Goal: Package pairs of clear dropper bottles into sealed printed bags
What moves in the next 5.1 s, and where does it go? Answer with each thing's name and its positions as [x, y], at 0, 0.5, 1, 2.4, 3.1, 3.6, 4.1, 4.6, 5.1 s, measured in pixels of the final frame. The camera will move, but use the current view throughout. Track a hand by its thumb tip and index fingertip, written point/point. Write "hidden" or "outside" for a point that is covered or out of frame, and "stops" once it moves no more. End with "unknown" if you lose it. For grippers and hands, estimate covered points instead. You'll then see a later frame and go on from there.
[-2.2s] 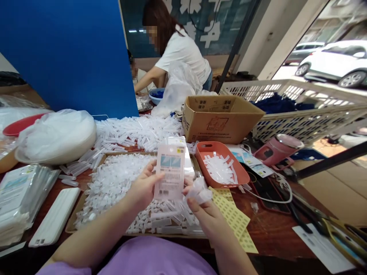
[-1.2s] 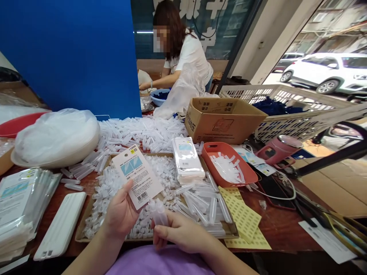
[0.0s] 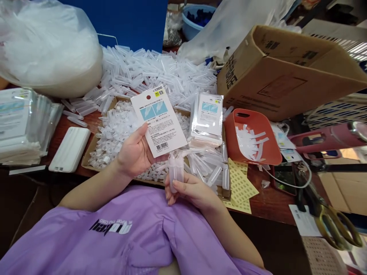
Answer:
printed clear packaging bag: [159, 122] [166, 138] [160, 137] [168, 140] [174, 147] [172, 144] [173, 146] stops
pair of clear dropper bottles: [176, 170] [170, 173] [166, 167] hidden hidden hidden hidden hidden hidden
left hand: [147, 125]/[165, 120] [167, 155]/[174, 148] [161, 152]/[166, 143] [173, 162]/[177, 153] [179, 145]/[178, 135] [182, 140]/[180, 133] [183, 142]/[181, 137] [182, 151]/[181, 137] [183, 153]/[181, 143]
right hand: [173, 182]/[165, 184] [165, 173]/[162, 177] [175, 187]/[186, 147] [178, 161]/[175, 144] [185, 164]/[184, 147] [191, 161]/[181, 143] [188, 164]/[182, 145] stops

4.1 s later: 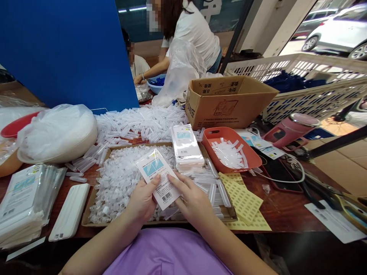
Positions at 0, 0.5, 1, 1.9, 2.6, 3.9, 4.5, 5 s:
printed clear packaging bag: [159, 178] [160, 179] [158, 180] [143, 179] [150, 174] [159, 172] [157, 164] [156, 166]
left hand: [163, 173]/[163, 169] [164, 181]/[163, 169] [165, 183]/[163, 174] [145, 182]/[147, 175] [154, 185]/[155, 172] [156, 190]/[161, 181] [157, 181]/[160, 171] [156, 179]/[160, 170]
right hand: [178, 191]/[166, 175] [178, 191]/[168, 176] [179, 192]/[167, 176] [161, 200]/[157, 182] [167, 201]/[160, 187] [165, 200]/[161, 179] [157, 206]/[152, 206] [159, 204]/[157, 208]

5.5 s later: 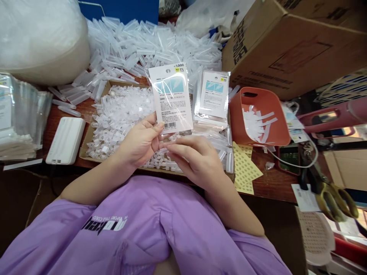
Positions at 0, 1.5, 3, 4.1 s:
printed clear packaging bag: [171, 100] [147, 95] [124, 110] [161, 166]
left hand: [167, 122]/[175, 111] [147, 121]/[147, 101] [125, 133]/[125, 120] [158, 180]/[164, 171]
right hand: [172, 153]/[168, 149] [272, 101]/[272, 98] [210, 92]/[212, 80] [166, 187]/[159, 167]

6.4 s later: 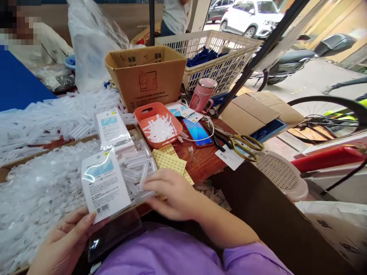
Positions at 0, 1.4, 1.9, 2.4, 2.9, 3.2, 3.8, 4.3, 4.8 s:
printed clear packaging bag: [106, 186] [85, 223] [83, 226] [83, 226] [85, 226] [87, 225] stops
left hand: [102, 215]/[100, 206] [79, 262]/[90, 246] [83, 262]/[90, 249] [87, 261]/[89, 251] [90, 262]/[86, 260] [86, 268]/[93, 257] [86, 270]/[95, 255] [88, 263]/[92, 256] [87, 264]/[89, 259]
right hand: [148, 197]/[142, 188] [100, 261]/[83, 251] outside outside [87, 255]/[90, 259] [89, 250]/[92, 256] [87, 259]/[91, 261] [88, 251]/[93, 257] [90, 249]/[94, 256]

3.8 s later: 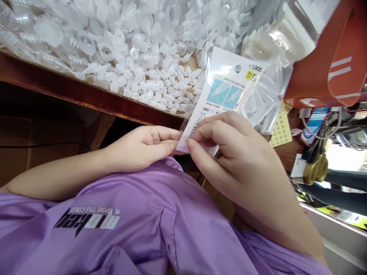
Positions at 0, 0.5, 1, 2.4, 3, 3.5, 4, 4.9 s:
printed clear packaging bag: [221, 102] [218, 103] [220, 101] [230, 102] [215, 110] [204, 111] [200, 111] [198, 116]
left hand: [193, 152]/[203, 146] [189, 146]/[204, 144] [186, 145]/[202, 145] [185, 138]/[194, 142] [188, 139]/[185, 140] [199, 158]/[198, 155] [195, 151]/[183, 166] [184, 140]/[180, 142]
right hand: [191, 142]/[192, 146] [190, 134]/[192, 144] [189, 134]/[190, 143] [187, 135]/[188, 142] [204, 163]/[216, 158] [209, 161]/[215, 161] [216, 156]/[213, 159] [219, 156]/[209, 159]

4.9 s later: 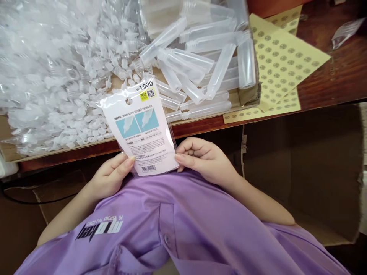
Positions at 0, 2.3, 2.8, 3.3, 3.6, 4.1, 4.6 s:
left hand: [136, 157]/[147, 153] [82, 161]/[111, 178] unknown

